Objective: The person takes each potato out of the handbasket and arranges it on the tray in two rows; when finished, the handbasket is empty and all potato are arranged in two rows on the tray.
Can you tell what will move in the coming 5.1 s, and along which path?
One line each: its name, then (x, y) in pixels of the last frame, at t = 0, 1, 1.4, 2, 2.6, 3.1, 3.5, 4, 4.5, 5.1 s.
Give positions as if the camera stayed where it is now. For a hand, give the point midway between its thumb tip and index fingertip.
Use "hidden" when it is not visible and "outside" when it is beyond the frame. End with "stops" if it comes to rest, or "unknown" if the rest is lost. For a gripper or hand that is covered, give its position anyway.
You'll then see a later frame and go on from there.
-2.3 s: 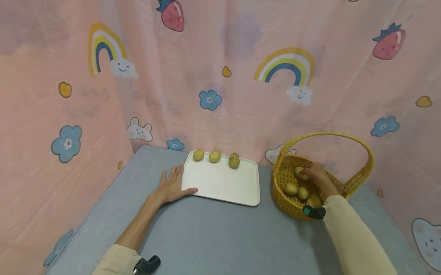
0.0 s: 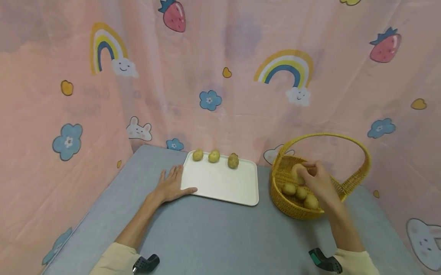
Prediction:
oval yellow-brown potato: (298, 173) (253, 169) (249, 165) (248, 167) (251, 165) stops
right hand: (305, 165) (260, 162) (258, 159) (259, 161) (258, 163) (257, 163) (257, 163) (252, 164) (265, 173) (298, 167)

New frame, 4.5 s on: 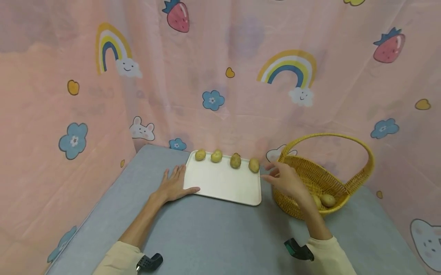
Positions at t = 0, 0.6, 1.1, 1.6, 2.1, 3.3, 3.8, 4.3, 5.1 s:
round yellow potato: (291, 190) (291, 190) (291, 190) (291, 190) (290, 190) (294, 188) (299, 176) (278, 177) (219, 174)
right hand: (268, 173) (301, 167) (303, 177) (295, 182) (293, 186) (301, 180) (303, 171) (283, 172) (226, 171)

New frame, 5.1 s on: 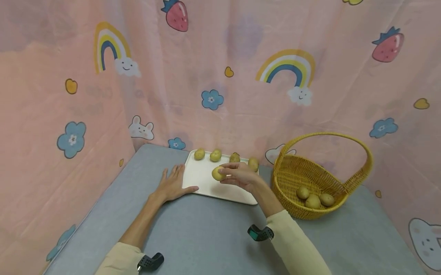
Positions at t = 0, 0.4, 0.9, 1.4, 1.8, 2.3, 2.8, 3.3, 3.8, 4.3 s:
round yellow potato: (218, 173) (205, 174) (195, 178) stops
right hand: (225, 170) (211, 172) (201, 175) (199, 176) (199, 178) (200, 178) (204, 175) (215, 169) (242, 168) (276, 169)

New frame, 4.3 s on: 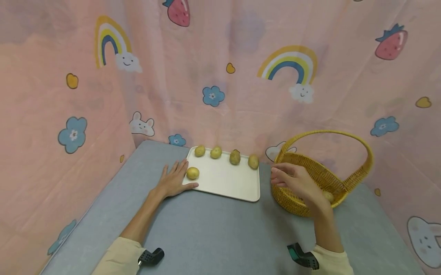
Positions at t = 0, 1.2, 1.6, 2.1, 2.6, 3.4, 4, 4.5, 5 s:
small yellow potato: (303, 190) (303, 190) (303, 190) (303, 191) (303, 189) (308, 183) (297, 175) (271, 169) (239, 169)
right hand: (277, 166) (309, 175) (308, 184) (307, 186) (308, 182) (308, 179) (297, 171) (271, 165) (243, 165)

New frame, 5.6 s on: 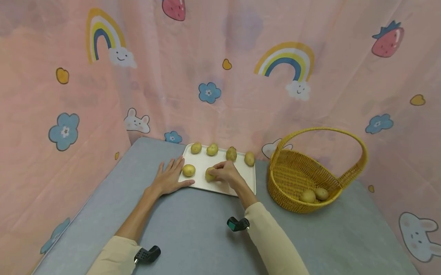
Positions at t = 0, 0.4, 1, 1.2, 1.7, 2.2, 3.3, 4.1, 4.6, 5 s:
right hand: (216, 171) (215, 170) (215, 170) (214, 171) (218, 170) (229, 167) (299, 163) (307, 190) (310, 197) (316, 198)

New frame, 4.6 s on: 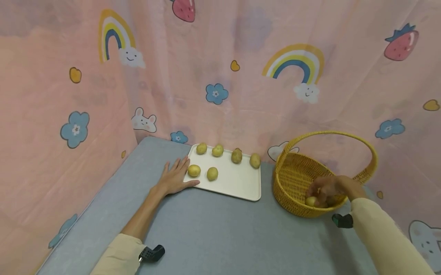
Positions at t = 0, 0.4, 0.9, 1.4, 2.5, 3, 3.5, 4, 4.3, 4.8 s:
large oblong yellow potato: (313, 201) (313, 201) (316, 199) (314, 193) (257, 175) (235, 179) stops
right hand: (316, 201) (322, 203) (322, 198) (314, 194) (260, 165) (239, 171) (237, 172) (240, 171) (241, 171) (245, 169)

